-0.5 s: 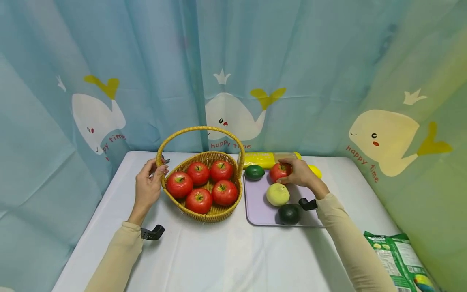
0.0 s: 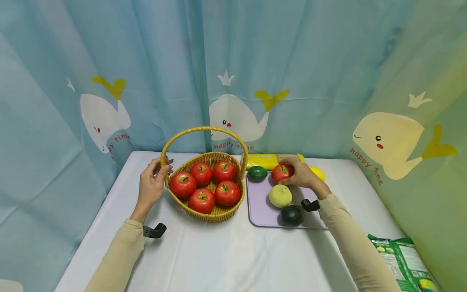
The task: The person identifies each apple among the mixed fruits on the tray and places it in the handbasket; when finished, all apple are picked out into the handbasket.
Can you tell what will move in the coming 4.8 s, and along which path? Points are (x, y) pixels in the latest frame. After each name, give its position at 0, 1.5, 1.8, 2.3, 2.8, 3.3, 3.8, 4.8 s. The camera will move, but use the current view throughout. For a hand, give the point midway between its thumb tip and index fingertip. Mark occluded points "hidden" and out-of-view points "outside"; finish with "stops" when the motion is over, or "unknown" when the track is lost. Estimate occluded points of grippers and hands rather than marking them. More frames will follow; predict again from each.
red apple: (282, 174) (271, 169) (264, 170) (254, 175) (249, 177) (233, 180) (217, 180) (210, 174)
right hand: (288, 172) (279, 166) (273, 169) (262, 174) (257, 177) (240, 180) (224, 179) (215, 173)

